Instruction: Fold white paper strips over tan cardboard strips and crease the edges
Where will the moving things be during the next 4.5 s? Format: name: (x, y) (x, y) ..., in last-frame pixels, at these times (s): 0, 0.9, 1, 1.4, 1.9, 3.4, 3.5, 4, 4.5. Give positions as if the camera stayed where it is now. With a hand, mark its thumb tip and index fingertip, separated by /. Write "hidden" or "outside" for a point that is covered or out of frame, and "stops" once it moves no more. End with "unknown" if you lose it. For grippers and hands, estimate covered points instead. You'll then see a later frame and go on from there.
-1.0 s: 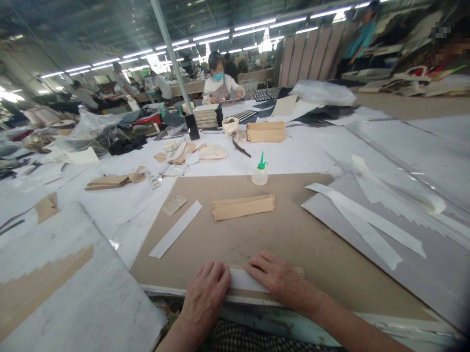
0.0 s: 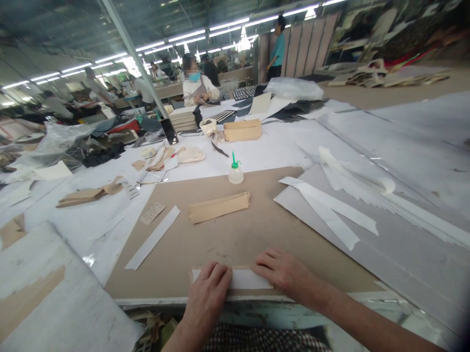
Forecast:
tan strip with white paper lining: (241, 279) (234, 280) (235, 279) (232, 281) (233, 280) (231, 279) (232, 278) (229, 279) (226, 298)
left hand: (227, 282)/(234, 273) (256, 273)/(261, 269) (256, 273)/(262, 267) (258, 282)/(265, 270) (263, 273)/(267, 274) (260, 281)/(263, 269) (246, 277)/(248, 265) (208, 281)/(210, 275) (259, 303)/(267, 299)
right hand: (259, 274)/(253, 270) (267, 268)/(265, 263) (269, 271)/(269, 266) (270, 272)/(267, 271) (285, 290)/(276, 274) (292, 294)/(269, 268) (293, 293)/(267, 267) (292, 289)/(270, 266) (305, 304)/(283, 279)

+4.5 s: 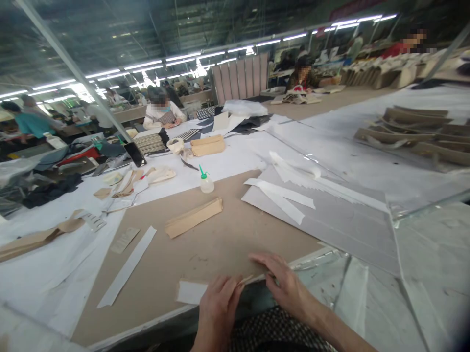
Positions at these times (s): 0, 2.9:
tan strip with white paper lining: (209, 292) (208, 233)
left hand: (238, 286)/(244, 281) (171, 242)/(173, 247)
right hand: (272, 273)/(252, 259) (240, 208)/(239, 218)

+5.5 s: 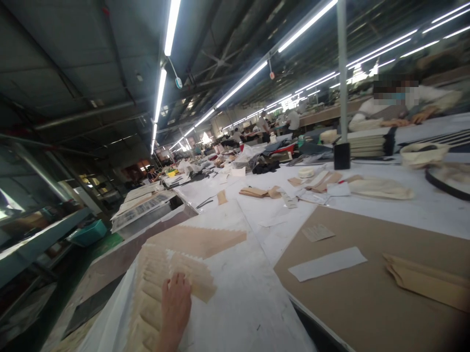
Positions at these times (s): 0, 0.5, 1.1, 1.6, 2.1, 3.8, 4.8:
tan cardboard strip: hidden (318, 332) outside outside outside hidden hidden
left hand: (182, 286)/(188, 283) outside outside outside outside unknown

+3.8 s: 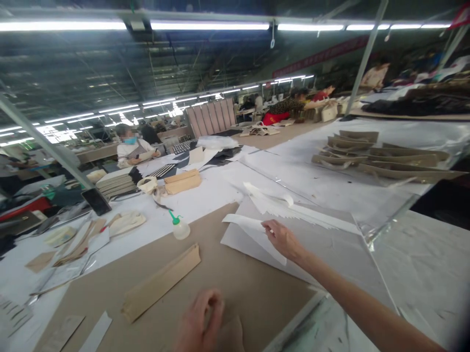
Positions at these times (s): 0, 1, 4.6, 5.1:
white paper strip: (263, 240) (262, 240) outside outside
left hand: (220, 287)/(224, 286) (256, 233)/(253, 230) unknown
right hand: (266, 230)/(261, 229) (260, 227)/(260, 223) (231, 342)/(242, 349) (233, 334)/(239, 339)

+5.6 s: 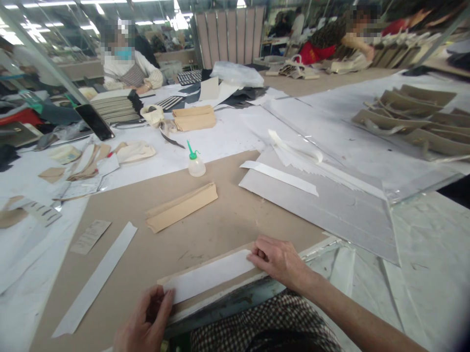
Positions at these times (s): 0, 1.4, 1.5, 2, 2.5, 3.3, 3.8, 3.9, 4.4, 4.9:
tan cardboard strip: (208, 266) (208, 266) (208, 266) (208, 266) (208, 266) (208, 266) (215, 274) stops
left hand: (173, 293)/(166, 295) (170, 289)/(165, 296) (168, 289)/(163, 290) (177, 305)/(191, 284) (171, 315)/(189, 288) (172, 314)/(190, 286) (188, 296)/(198, 278) (171, 297)/(182, 281) (195, 294)/(207, 281) (246, 274)/(253, 265)
right hand: (252, 253)/(259, 259) (251, 253)/(257, 255) (252, 253)/(253, 249) (265, 257)/(244, 260) (244, 288)/(231, 271) (259, 277)/(260, 241) (231, 285)/(217, 274) (231, 282)/(217, 272) (234, 283)/(220, 275) (270, 270)/(261, 259)

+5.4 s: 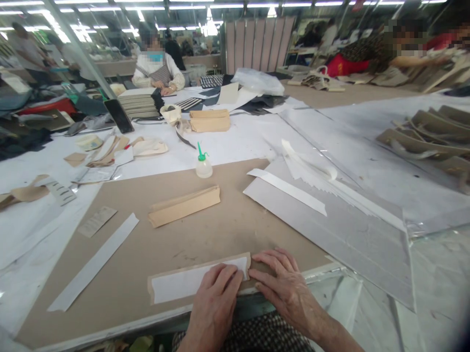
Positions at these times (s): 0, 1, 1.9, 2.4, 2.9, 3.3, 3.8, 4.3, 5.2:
left hand: (235, 286)/(244, 273) (236, 291)/(242, 275) (232, 293)/(243, 283) (235, 278)/(244, 269) (235, 277)/(244, 266) (232, 277)/(242, 263) (233, 277)/(242, 263) (234, 276)/(242, 262) (233, 277)/(242, 267)
right hand: (262, 280)/(248, 272) (257, 280)/(244, 272) (264, 280)/(247, 284) (265, 272)/(247, 265) (260, 272)/(244, 265) (262, 262)/(245, 253) (257, 263)/(243, 257) (263, 263)/(249, 258) (260, 268)/(244, 261)

